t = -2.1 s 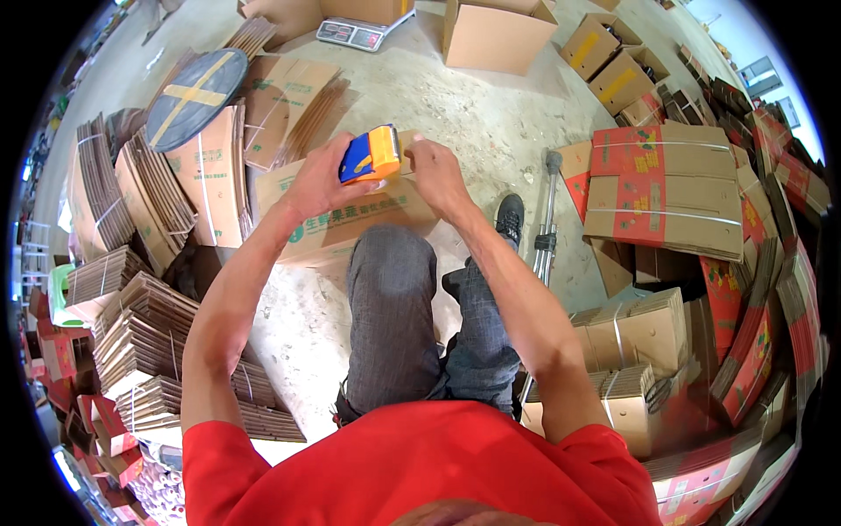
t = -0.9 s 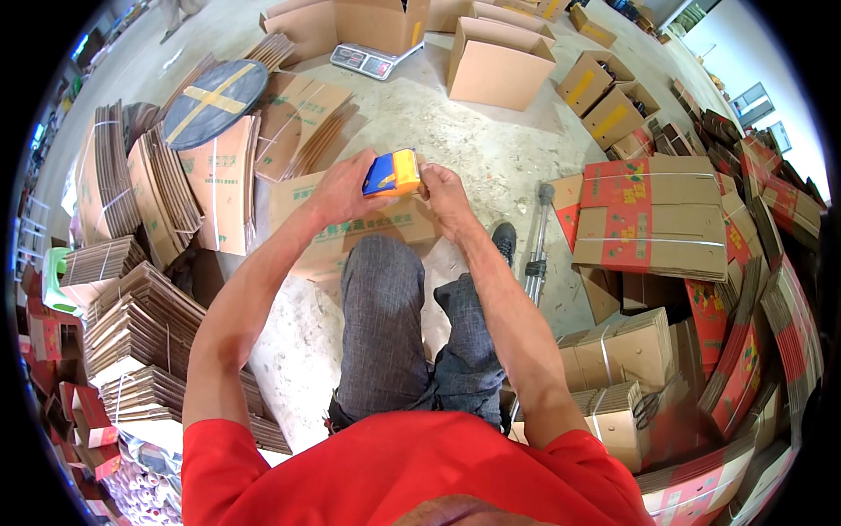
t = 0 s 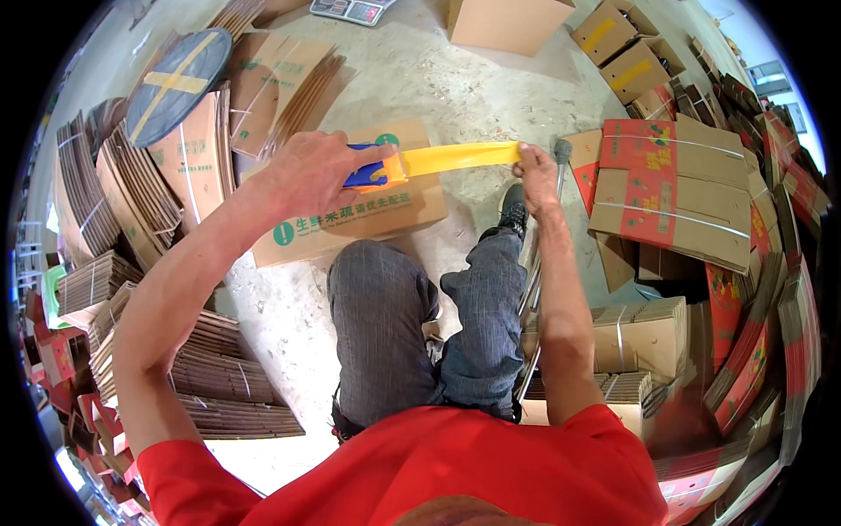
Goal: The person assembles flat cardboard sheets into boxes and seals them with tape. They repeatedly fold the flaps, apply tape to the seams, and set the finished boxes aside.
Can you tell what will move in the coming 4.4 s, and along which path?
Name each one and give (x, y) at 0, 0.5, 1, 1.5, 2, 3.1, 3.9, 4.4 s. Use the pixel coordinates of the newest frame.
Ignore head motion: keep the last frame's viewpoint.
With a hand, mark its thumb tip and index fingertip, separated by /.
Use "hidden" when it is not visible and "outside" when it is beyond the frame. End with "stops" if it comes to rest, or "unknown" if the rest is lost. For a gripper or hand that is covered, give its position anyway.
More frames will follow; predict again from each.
blue and orange tape dispenser: (374, 167) (395, 171) (401, 169) (397, 162) (401, 159) (405, 171) stops
cardboard box with green print: (347, 197) (347, 197) (347, 197) (366, 183) (372, 156) (366, 188) (343, 175) (337, 184)
left hand: (364, 187)/(393, 149) (375, 172)/(394, 158) (378, 173)/(389, 162) (375, 173)/(399, 143) (375, 165)/(393, 146) (376, 175)/(399, 153) (391, 174)/(405, 150) (392, 172)/(397, 156)
right hand: (518, 143)/(511, 150) (522, 147)/(517, 155) (468, 176)/(464, 184) (419, 193)/(420, 202) (440, 168)/(437, 171) (421, 159)/(420, 150) (419, 152)/(422, 165) (418, 150)/(420, 166)

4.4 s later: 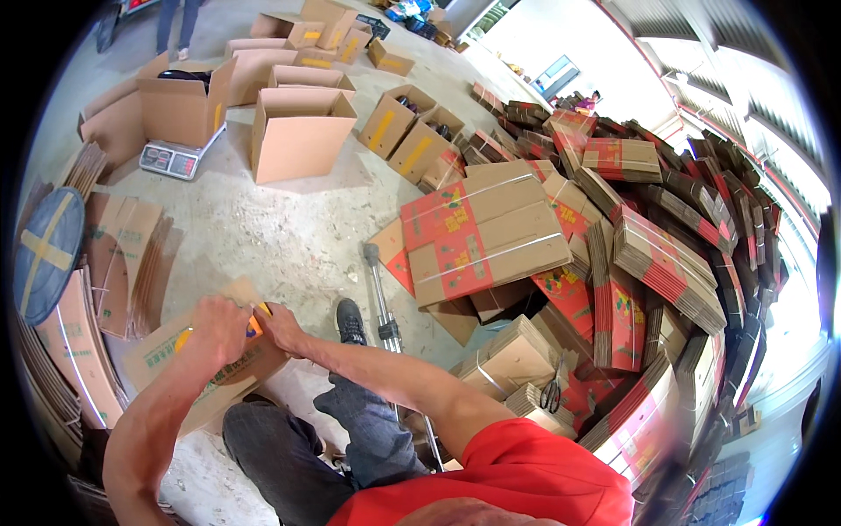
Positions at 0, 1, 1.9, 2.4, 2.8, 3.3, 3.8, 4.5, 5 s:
blue and orange tape dispenser: (250, 323) (156, 412) (160, 453) (155, 442) (163, 438) (173, 429) (195, 459) (205, 474) (205, 474)
cardboard box with green print: (208, 358) (199, 385) (210, 384) (217, 372) (217, 372) (217, 372) (212, 372) (183, 385) (233, 395)
left hand: (243, 332)/(242, 317) (145, 406)/(146, 396) (175, 448)/(159, 411) (190, 433)/(170, 407) (195, 430)/(177, 402) (194, 427)/(187, 402) (205, 446)/(198, 433) (169, 363)/(171, 354) (215, 418)/(221, 405)
right hand: (255, 304)/(261, 316) (243, 309)/(252, 315) (269, 282)/(271, 294) (286, 260)/(285, 269) (283, 257)/(285, 264) (284, 258)/(287, 264) (280, 255)/(280, 260) (292, 253)/(294, 259) (330, 266)/(335, 284)

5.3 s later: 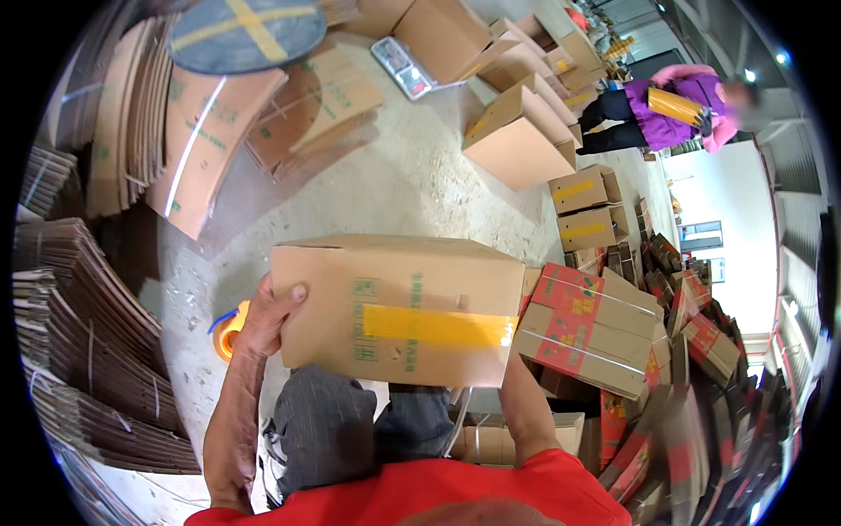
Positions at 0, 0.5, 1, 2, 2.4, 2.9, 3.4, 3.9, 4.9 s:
cardboard box with green print: (398, 309) (457, 199) hidden hidden hidden hidden hidden hidden hidden
cardboard box with green print: hidden hidden hidden hidden hidden (111, 482) (126, 500) outside (449, 155)
left hand: (312, 299)/(318, 278) (375, 443)/(399, 449) (635, 269)/(681, 247) (422, 346)/(439, 319) (463, 313)/(483, 286) (107, 389)/(65, 397) (124, 431)/(89, 427) unknown
right hand: (489, 291)/(478, 297) (452, 335)/(436, 333) (446, 340)/(447, 337) (445, 321)/(438, 324) (460, 306)/(449, 299) (452, 295)/(435, 295) (445, 279)/(429, 279) (445, 267)/(432, 266) (556, 311)/(546, 293)

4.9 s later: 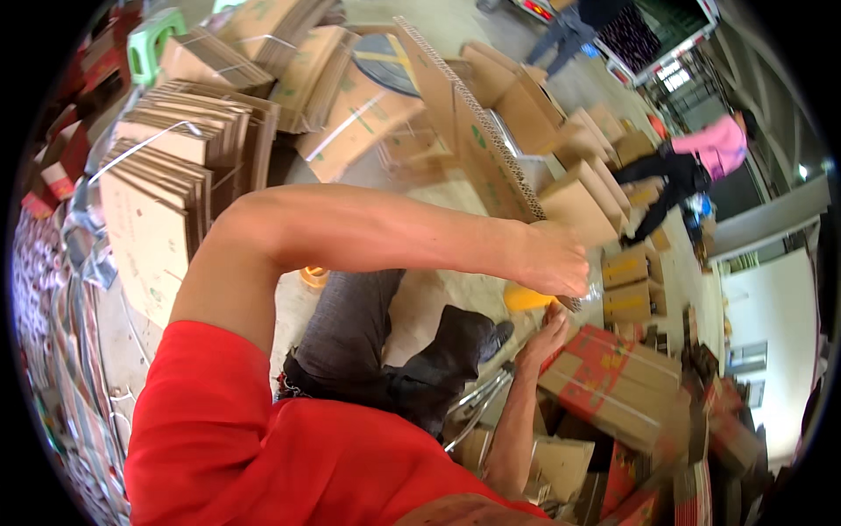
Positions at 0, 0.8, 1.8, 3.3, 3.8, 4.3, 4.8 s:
cardboard box with green print: (480, 151) (457, 233) (466, 244) (472, 237) (468, 235) (466, 230) (455, 227)
left hand: (559, 287)/(556, 281) (472, 197)/(476, 169) (441, 176)/(412, 151) (444, 233)/(434, 217) (447, 227)/(435, 214) (426, 209)/(424, 177) (404, 214)/(404, 191)
right hand: (559, 317)/(554, 306) (550, 305)/(538, 306) (542, 300)/(530, 305) (484, 265)/(492, 254) (513, 262)/(509, 259) (496, 276)/(497, 276) (489, 265)/(488, 264)

